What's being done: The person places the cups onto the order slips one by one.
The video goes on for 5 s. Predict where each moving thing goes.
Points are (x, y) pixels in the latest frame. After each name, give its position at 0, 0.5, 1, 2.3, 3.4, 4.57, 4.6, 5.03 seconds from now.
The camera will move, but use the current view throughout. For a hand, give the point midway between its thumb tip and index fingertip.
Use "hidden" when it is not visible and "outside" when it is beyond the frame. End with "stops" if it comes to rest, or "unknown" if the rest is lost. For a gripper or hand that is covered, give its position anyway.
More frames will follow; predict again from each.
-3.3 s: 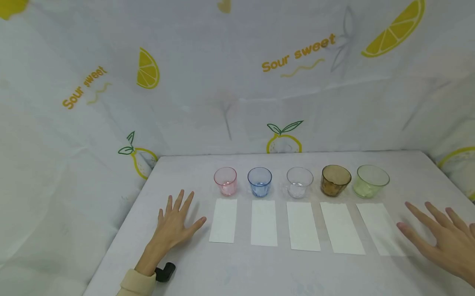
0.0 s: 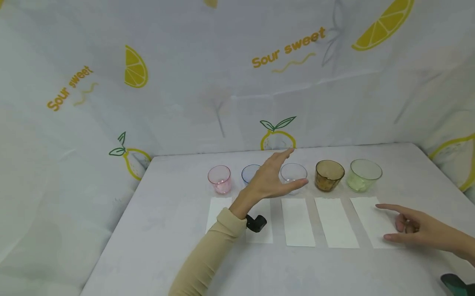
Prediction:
green glass cup: (364, 175) (364, 175) (364, 175) (365, 175) (385, 180) (385, 205) (385, 205) (387, 210)
left hand: (306, 165) (337, 163) (362, 163) (370, 180) (393, 180) (392, 206) (392, 206) (394, 211)
right hand: (390, 222) (386, 222) (386, 222) (386, 227) (386, 226) (397, 234) (396, 234) (390, 229)

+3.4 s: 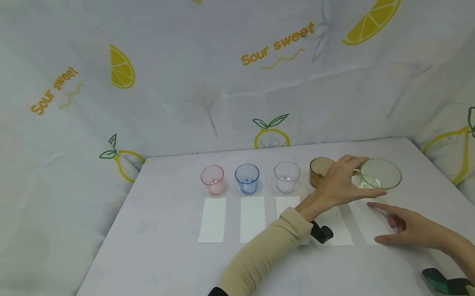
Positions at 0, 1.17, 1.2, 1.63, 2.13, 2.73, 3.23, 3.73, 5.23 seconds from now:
green glass cup: (378, 177) (377, 202) (378, 202) (380, 207) stops
left hand: (386, 177) (385, 202) (385, 203) (387, 208) (386, 208) (385, 208) (386, 208) (383, 202) (341, 160)
right hand: (380, 223) (391, 231) (390, 230) (384, 225) (382, 221) (380, 221) (380, 219) (381, 219) (360, 194)

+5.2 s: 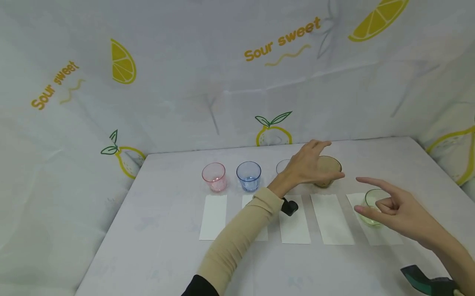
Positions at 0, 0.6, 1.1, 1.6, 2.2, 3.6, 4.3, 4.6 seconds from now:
left hand: (344, 159) (338, 163) (336, 165) (335, 167) (334, 167) (340, 162) (341, 170) (341, 175)
right hand: (363, 194) (342, 211) (340, 220) stops

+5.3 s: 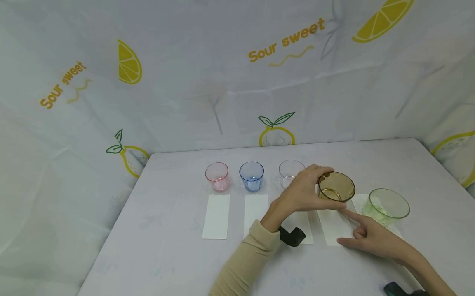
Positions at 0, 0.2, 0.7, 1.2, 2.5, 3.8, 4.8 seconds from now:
amber glass cup: (335, 189) (336, 192) (335, 194) (337, 202) (339, 206) stops
left hand: (346, 189) (346, 193) (346, 196) (347, 203) (347, 205) (348, 197) (319, 167)
right hand: (346, 223) (346, 223) (346, 223) (347, 222) (346, 221) (355, 221) (355, 202)

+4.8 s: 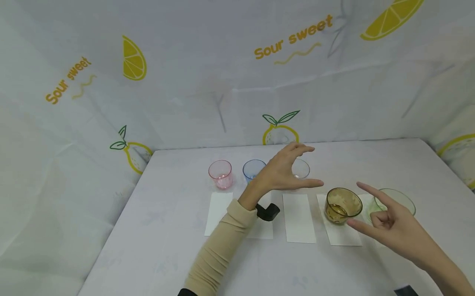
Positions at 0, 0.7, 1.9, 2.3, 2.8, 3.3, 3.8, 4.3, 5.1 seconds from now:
clear glass cup: (298, 171) (298, 171) (298, 171) (297, 173) (297, 173) (298, 171) (301, 171) (302, 175) (302, 188)
left hand: (324, 167) (313, 164) (309, 169) (309, 170) (308, 171) (310, 168) (313, 168) (316, 172) (315, 186)
right hand: (360, 202) (338, 198) (308, 220) (309, 223) stops

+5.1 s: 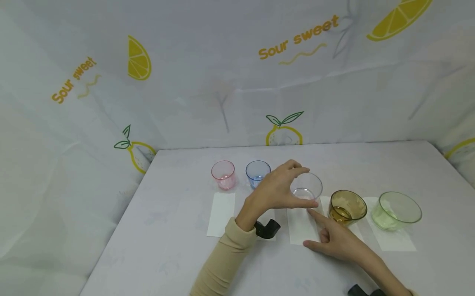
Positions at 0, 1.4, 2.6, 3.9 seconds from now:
clear glass cup: (306, 190) (304, 204) stops
left hand: (319, 188) (315, 205) (316, 207) (313, 201)

